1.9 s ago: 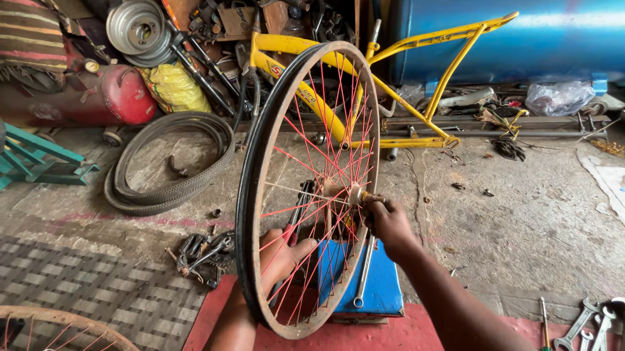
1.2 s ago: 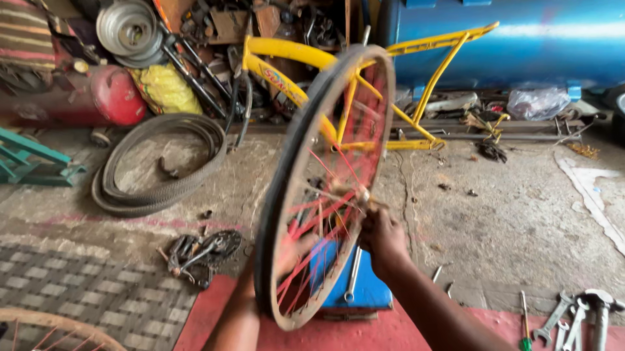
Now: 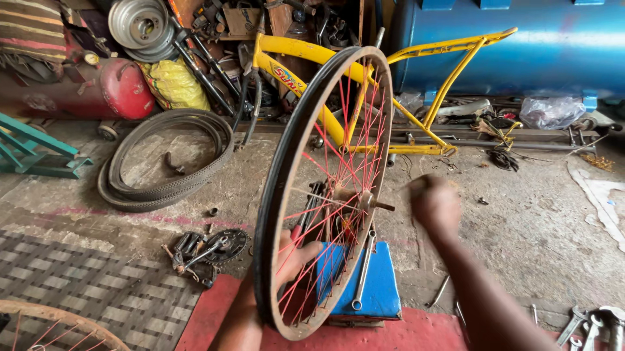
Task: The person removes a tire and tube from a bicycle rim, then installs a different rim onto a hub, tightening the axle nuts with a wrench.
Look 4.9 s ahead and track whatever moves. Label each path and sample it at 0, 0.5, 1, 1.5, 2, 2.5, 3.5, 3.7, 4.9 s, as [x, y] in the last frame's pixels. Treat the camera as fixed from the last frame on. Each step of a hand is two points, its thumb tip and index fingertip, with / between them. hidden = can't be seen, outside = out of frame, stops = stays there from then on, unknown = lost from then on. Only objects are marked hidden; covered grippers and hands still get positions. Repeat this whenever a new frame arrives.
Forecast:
rusty bicycle wheel with red spokes: [326, 193] [316, 190] [321, 192] [315, 193] [307, 196] [321, 193] [322, 192] [322, 188] [327, 193]
left hand: [319, 244]/[296, 242] [316, 243]/[295, 262] [318, 245]/[295, 241] [314, 246]/[293, 259] [314, 247]/[296, 242] [318, 247]/[297, 260] [316, 246]/[293, 257] [317, 247]/[293, 263] [321, 249]/[297, 259]
right hand: [412, 185]/[411, 189] [414, 177]/[417, 175] [367, 202]/[373, 199] [414, 169]/[413, 171] [404, 178]/[407, 174] [368, 198]/[376, 197] [363, 201]/[372, 193] [371, 195]/[376, 198] [382, 194]/[379, 202]

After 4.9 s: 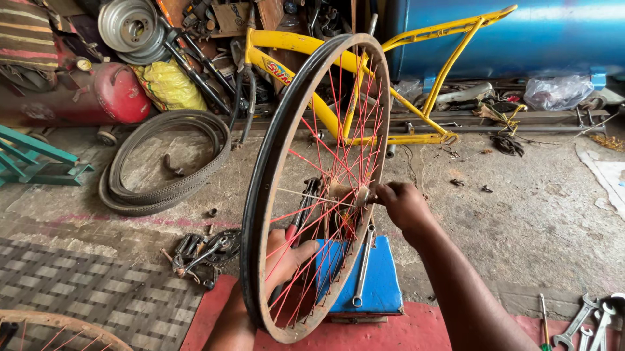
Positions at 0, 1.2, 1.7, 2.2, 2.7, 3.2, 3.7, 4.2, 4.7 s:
rusty bicycle wheel with red spokes: [318, 188] [293, 189] [311, 193] [361, 209] [387, 211] [311, 211] [301, 246] [295, 239] [291, 238]
long pliers with red grips: [303, 213] [290, 223] [302, 220] [314, 236] [308, 257] [116, 221] [268, 248] [288, 257] [287, 254]
left hand: [313, 245]/[289, 256] [303, 258]/[284, 242] [314, 253]/[295, 251] [319, 253]/[313, 261] [305, 260]/[315, 272] [152, 226]/[143, 230] [275, 268]/[276, 265] [281, 280]/[276, 280] [285, 279]/[277, 282]
right hand: [375, 186]/[373, 195] [403, 180]/[405, 174] [450, 135]/[453, 130] [345, 90]/[374, 75] [365, 80]/[369, 59] [333, 89]/[325, 77] [313, 83]/[311, 88] [306, 96]/[301, 89] [297, 102]/[292, 91]

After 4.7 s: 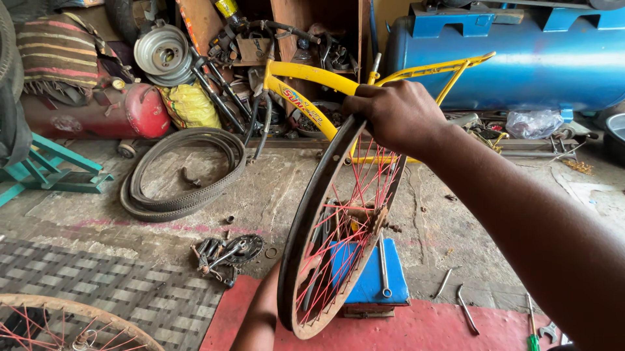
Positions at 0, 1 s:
rusty bicycle wheel with red spokes: [343, 216] [320, 203]
long pliers with red grips: [320, 244] [311, 228]
left hand: [320, 264]/[312, 268] [327, 250]/[309, 259]
right hand: [352, 117]/[347, 110] [376, 235]/[378, 245]

